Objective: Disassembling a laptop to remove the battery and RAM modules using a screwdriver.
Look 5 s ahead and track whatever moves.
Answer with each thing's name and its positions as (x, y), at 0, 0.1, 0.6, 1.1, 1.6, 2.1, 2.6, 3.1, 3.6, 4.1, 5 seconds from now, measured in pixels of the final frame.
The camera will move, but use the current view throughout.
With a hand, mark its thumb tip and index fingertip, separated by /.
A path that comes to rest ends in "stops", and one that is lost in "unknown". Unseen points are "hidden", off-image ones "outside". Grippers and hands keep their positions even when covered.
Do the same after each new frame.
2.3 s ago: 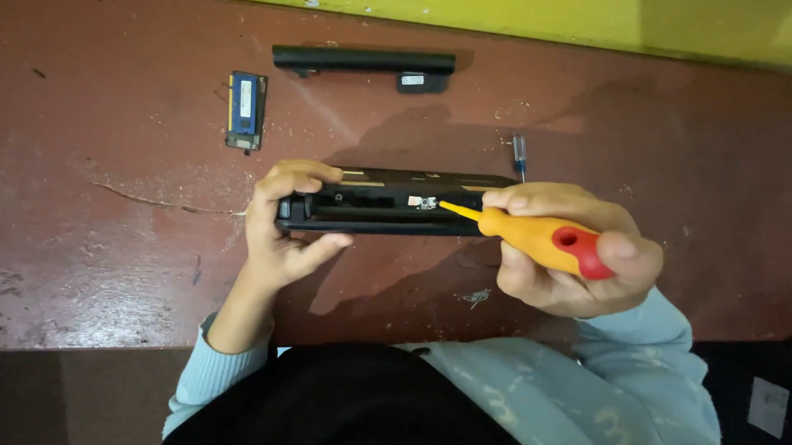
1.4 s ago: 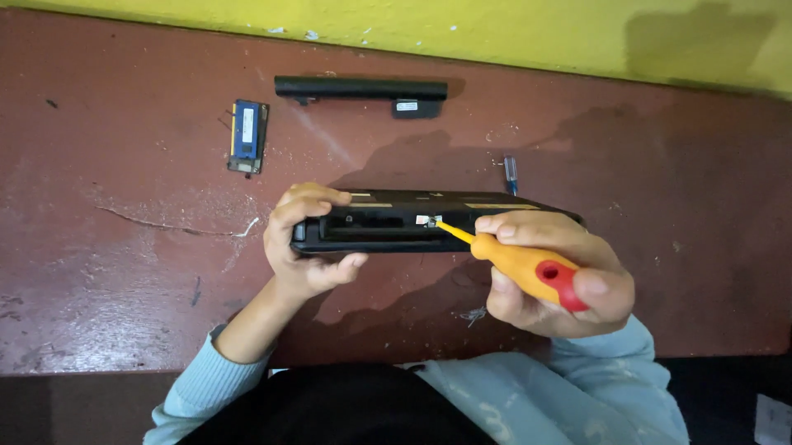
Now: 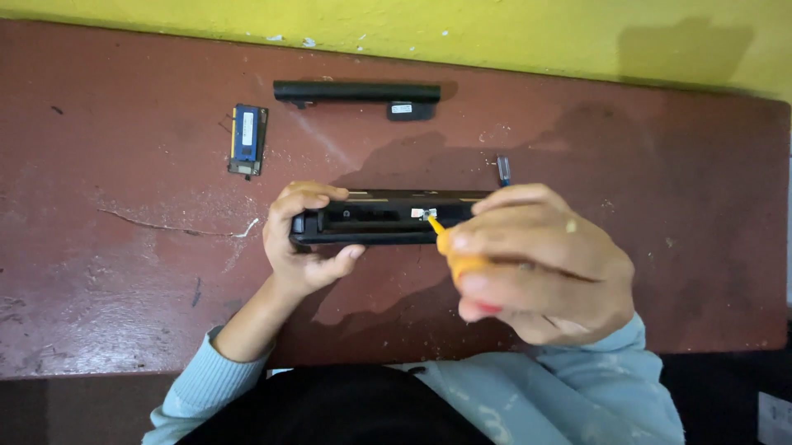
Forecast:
yellow and red screwdriver: (460, 257) (459, 270) (487, 231) (476, 237) (477, 241) (475, 232) (477, 218) (484, 229) (482, 221) (482, 217) (464, 237)
left hand: (361, 246)/(322, 204) (359, 247)/(326, 203) (481, 257)/(502, 224) (449, 232)/(472, 222) (464, 253)/(479, 218) (482, 252)/(447, 216) (483, 250)/(469, 199) (472, 241)/(487, 201) (473, 238)/(483, 199) (475, 237)/(484, 196) (471, 262)/(477, 216)
right hand: (469, 295)/(468, 270) (484, 288)/(457, 284) (506, 258)/(490, 247) (501, 251)/(470, 232) (480, 269)/(482, 215) (466, 287)/(496, 220) (474, 238)/(501, 198) (469, 233)/(511, 196) (474, 237)/(506, 203) (479, 236)/(508, 203) (491, 266)/(468, 252)

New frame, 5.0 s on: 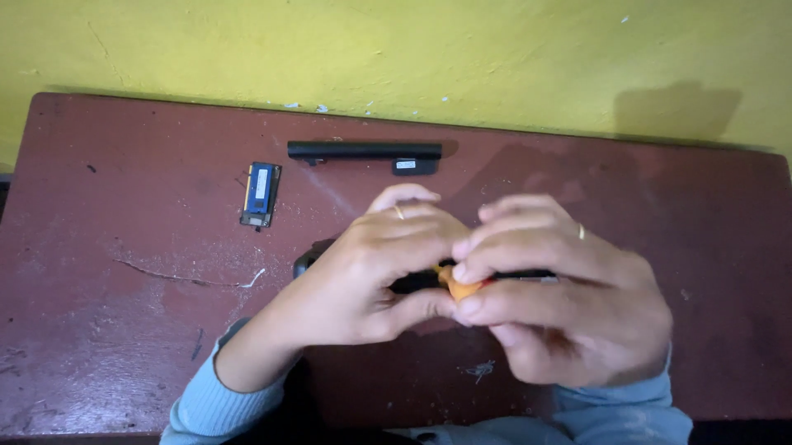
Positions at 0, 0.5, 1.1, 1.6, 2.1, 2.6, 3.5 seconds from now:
yellow and red screwdriver: (463, 286) (488, 253) (479, 277) (467, 280) (475, 268) (466, 282) (518, 261)
left hand: (471, 312)/(476, 265) (468, 270)/(479, 254) (484, 307)/(466, 262) (476, 307)/(468, 260) (479, 298)/(468, 248) (461, 304)/(469, 258) (425, 260)/(429, 265)
right hand: (491, 316)/(467, 301) (503, 280)/(498, 233) (479, 333)/(475, 246) (469, 317)/(477, 267) (472, 308)/(486, 275) (465, 315)/(476, 276) (554, 283)/(553, 251)

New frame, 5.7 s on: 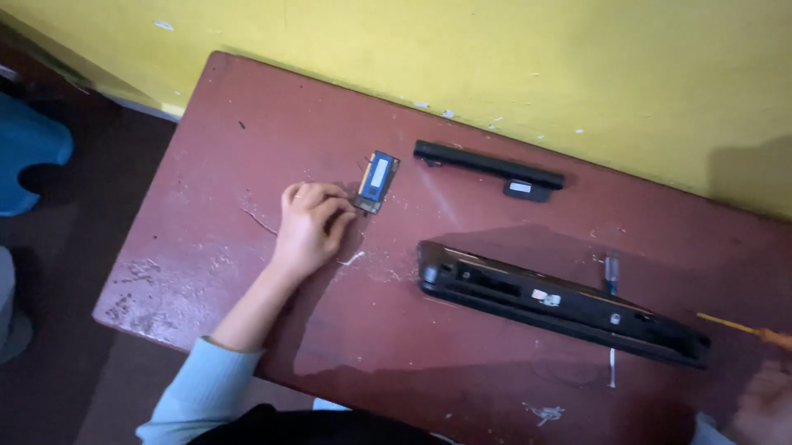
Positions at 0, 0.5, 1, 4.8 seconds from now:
black laptop: (554, 304) (554, 304) (554, 304) (543, 282)
left hand: (352, 215)/(349, 214) (347, 205)/(354, 205) (409, 304)/(419, 214) (422, 300)/(436, 243)

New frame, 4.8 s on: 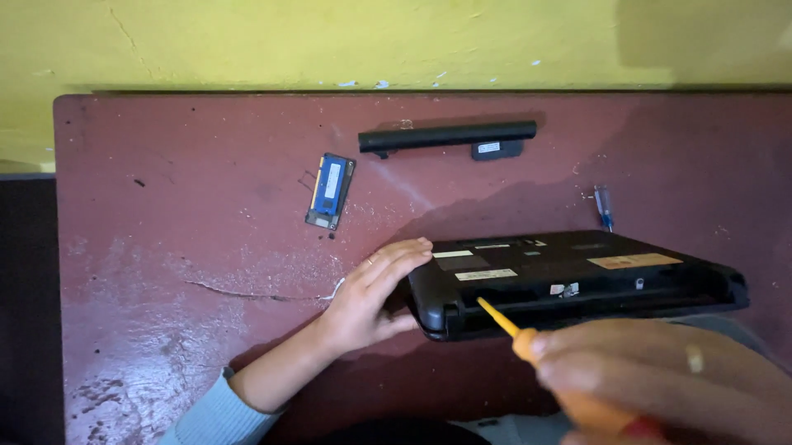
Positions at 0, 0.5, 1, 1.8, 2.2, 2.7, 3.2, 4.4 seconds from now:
yellow and red screwdriver: hidden hidden (577, 367) (577, 367) (572, 371) (576, 374) (569, 359) (559, 351)
left hand: (436, 320)/(430, 257) (434, 321)/(432, 256) (433, 324)/(430, 259) (434, 323)/(431, 257) (435, 323)/(431, 257) (428, 351)/(430, 246) (562, 377)/(581, 331) (567, 394)/(536, 319)

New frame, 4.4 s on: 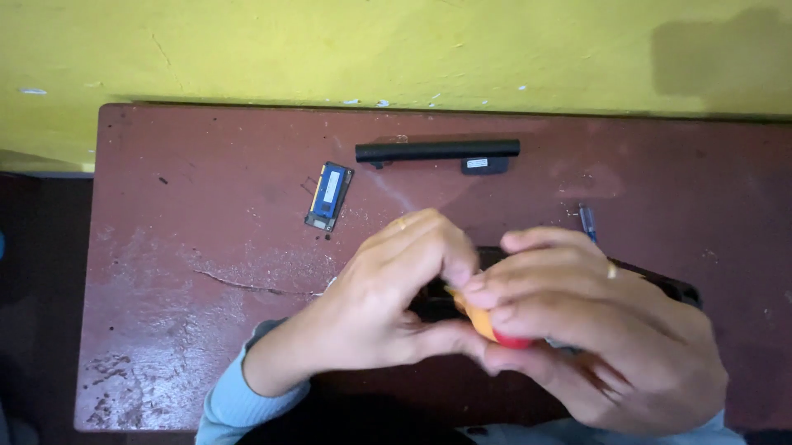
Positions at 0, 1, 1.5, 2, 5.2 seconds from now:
left hand: (491, 359)/(471, 294) (483, 360)/(486, 285) (479, 347)/(494, 289) (478, 371)/(502, 288) (327, 247)/(281, 165)
right hand: (490, 361)/(490, 312) (481, 357)/(470, 341) (484, 385)/(456, 359) (488, 368)/(481, 317) unknown

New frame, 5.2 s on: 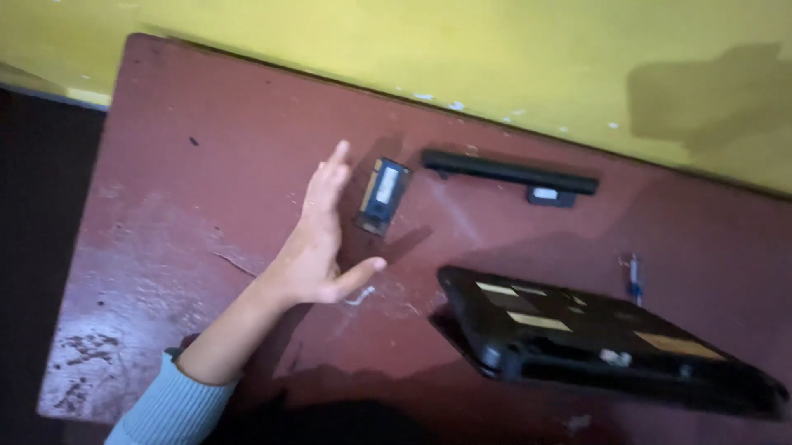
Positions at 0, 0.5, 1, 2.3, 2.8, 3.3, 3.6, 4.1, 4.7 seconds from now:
black laptop: (600, 342) (604, 354) (614, 356) (634, 389) outside stops
left hand: (388, 267)/(359, 164) (512, 399)/(490, 352) (519, 404)/(490, 353) (542, 407)/(514, 359) outside outside outside outside outside

